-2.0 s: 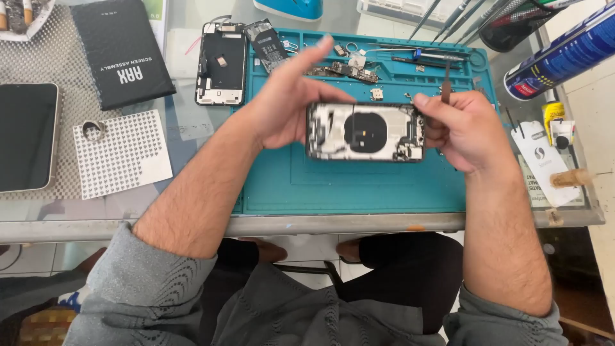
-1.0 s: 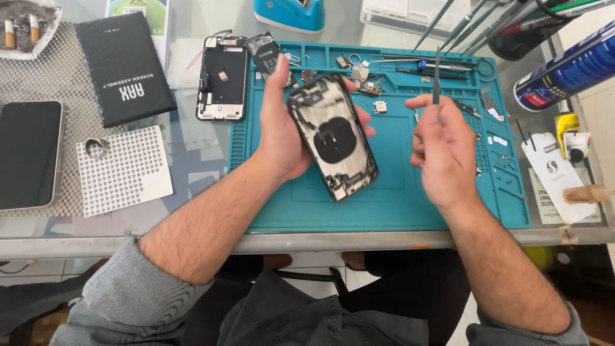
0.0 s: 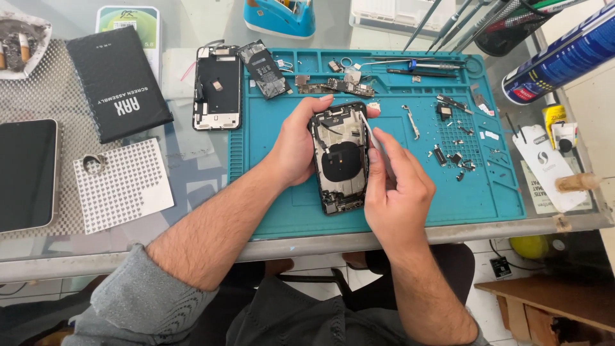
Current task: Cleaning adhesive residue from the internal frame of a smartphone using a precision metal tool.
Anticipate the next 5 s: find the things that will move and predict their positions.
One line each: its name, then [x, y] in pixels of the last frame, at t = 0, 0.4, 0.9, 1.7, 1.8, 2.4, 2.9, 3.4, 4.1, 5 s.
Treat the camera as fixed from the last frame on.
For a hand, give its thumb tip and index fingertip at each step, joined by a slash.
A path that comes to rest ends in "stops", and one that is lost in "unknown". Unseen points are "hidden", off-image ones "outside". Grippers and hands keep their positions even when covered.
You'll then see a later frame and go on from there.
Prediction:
left hand: [336, 104]/[378, 112] [334, 102]/[375, 109] [333, 103]/[375, 110] [338, 103]/[375, 113] [343, 103]/[372, 113] [341, 102]/[380, 117] [339, 103]/[380, 117] [336, 103]/[374, 115] [343, 109]/[374, 115] [317, 90]/[374, 112]
right hand: [377, 151]/[376, 134] [372, 151]/[370, 134] [373, 150]/[369, 133] [375, 144]/[374, 129] [380, 140]/[376, 127] [379, 140]/[371, 125] [377, 142]/[373, 127] [376, 143]/[371, 131] [371, 145]/[367, 134] [405, 139]/[402, 129]

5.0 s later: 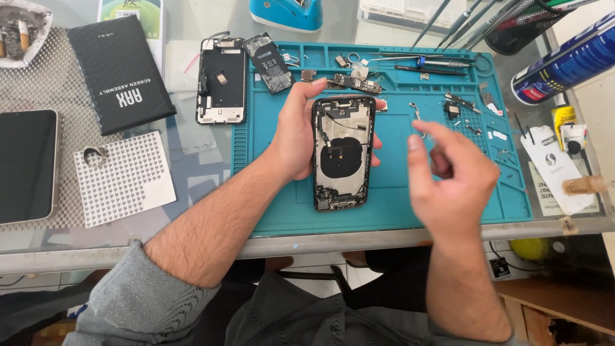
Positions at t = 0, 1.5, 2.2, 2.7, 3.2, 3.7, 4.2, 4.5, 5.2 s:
open smartphone housing: [342, 153] [336, 103] [339, 107] [330, 104] [339, 111] [347, 118] stops
slim metal scraping tool: hidden [435, 153] [429, 152] [445, 183] [418, 231] [386, 193] [379, 192] stops
left hand: [326, 85]/[384, 109] [348, 113]/[362, 74] [352, 109]/[368, 79] [338, 89]/[364, 80] [300, 62]/[379, 91] [319, 68]/[383, 100] [320, 71]/[383, 98] [320, 70]/[383, 99] [320, 71]/[385, 104]
right hand: [414, 137]/[412, 127] [397, 156]/[398, 142] [407, 144]/[399, 154] [406, 184]/[405, 180] [397, 235]/[395, 216] [381, 195]/[377, 182] [373, 190]/[369, 178] stops

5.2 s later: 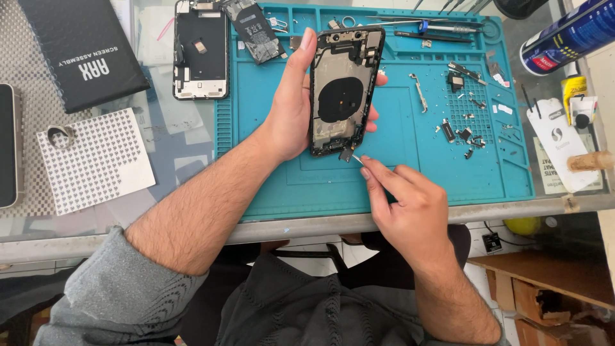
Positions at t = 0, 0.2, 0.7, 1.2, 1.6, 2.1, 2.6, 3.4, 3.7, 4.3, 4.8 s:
slim metal scraping tool: [373, 172] [372, 172] [372, 173] [370, 174] [370, 173] [375, 172] [376, 167] [378, 159] stops
left hand: [311, 35]/[385, 76] [309, 35]/[385, 83] [311, 36]/[384, 76] [310, 37]/[385, 75] [311, 36]/[384, 73] [311, 38]/[383, 69] [307, 32]/[381, 63] [305, 29]/[380, 64] [304, 28]/[378, 63] [305, 31]/[379, 67] [306, 35]/[383, 79]
right hand: [368, 170]/[364, 159] [369, 170]/[364, 159] [368, 170]/[363, 159] [367, 172]/[363, 158] [365, 170]/[361, 158] [372, 173]/[369, 162] [409, 221]/[442, 225] [394, 167]/[375, 150] [391, 162]/[372, 152] [389, 163]/[372, 154] [395, 168]/[372, 153]

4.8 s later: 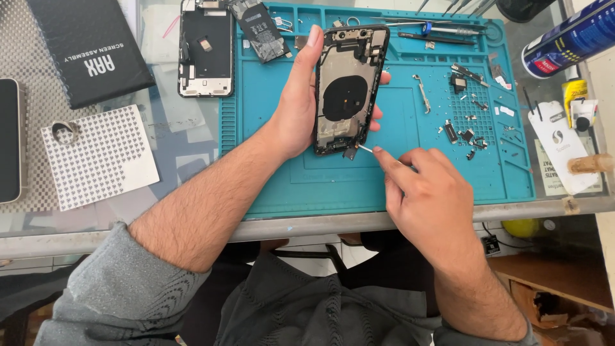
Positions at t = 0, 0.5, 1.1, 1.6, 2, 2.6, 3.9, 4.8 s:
slim metal scraping tool: [381, 158] [377, 156] [372, 166] [366, 167] [363, 166] [430, 148] [486, 57] [486, 57]
silver metal tweezers: [427, 20] [427, 20] [427, 20] [427, 20] [427, 20] [427, 20] [479, 16] [392, 173]
left hand: [317, 34]/[390, 79] [315, 35]/[386, 62] [318, 36]/[388, 65] [314, 32]/[385, 62] [309, 32]/[381, 72] [314, 47]/[381, 65] [321, 38]/[383, 73] [319, 38]/[389, 80]
right hand: [399, 168]/[376, 152] [400, 169]/[375, 150] [376, 169]/[366, 161] [371, 171]/[360, 158] [378, 177]/[356, 158] [427, 152]/[422, 142] [488, 26]/[479, 17] [366, 166]/[366, 163]

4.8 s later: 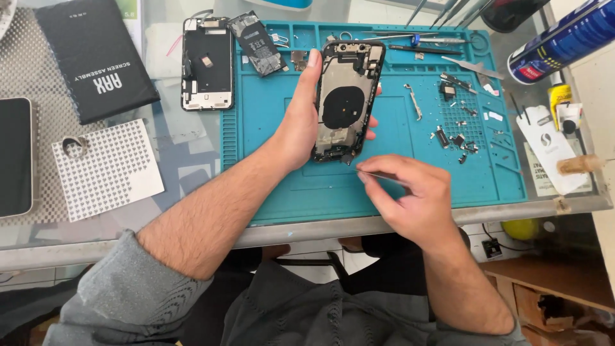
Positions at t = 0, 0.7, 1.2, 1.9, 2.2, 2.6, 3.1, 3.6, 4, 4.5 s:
silver metal tweezers: [384, 178] [363, 190] [368, 188] [372, 173] [374, 169] [371, 178] [402, 195] [389, 181] [380, 180] [368, 185]
left hand: [314, 55]/[380, 91] [324, 61]/[384, 82] [322, 62]/[382, 86] [314, 56]/[379, 93] [315, 58]/[379, 93] [316, 58]/[380, 93] [318, 56]/[378, 82] [321, 60]/[380, 77] [321, 58]/[381, 82] [322, 62]/[382, 85]
right hand: [362, 173]/[361, 169] [349, 180]/[348, 175] [356, 174]/[354, 172] [355, 169]/[355, 166] [358, 166]/[358, 162] [352, 170]/[352, 166] [394, 195]/[392, 189] [393, 189]/[396, 186] [366, 175]/[365, 173] [359, 174]/[360, 173]

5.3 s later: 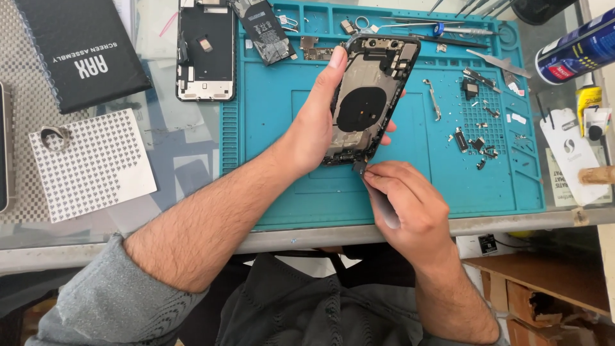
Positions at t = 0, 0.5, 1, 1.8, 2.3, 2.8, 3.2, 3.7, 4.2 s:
left hand: [339, 53]/[402, 82] [337, 53]/[400, 81] [337, 54]/[401, 84] [333, 52]/[401, 96] stops

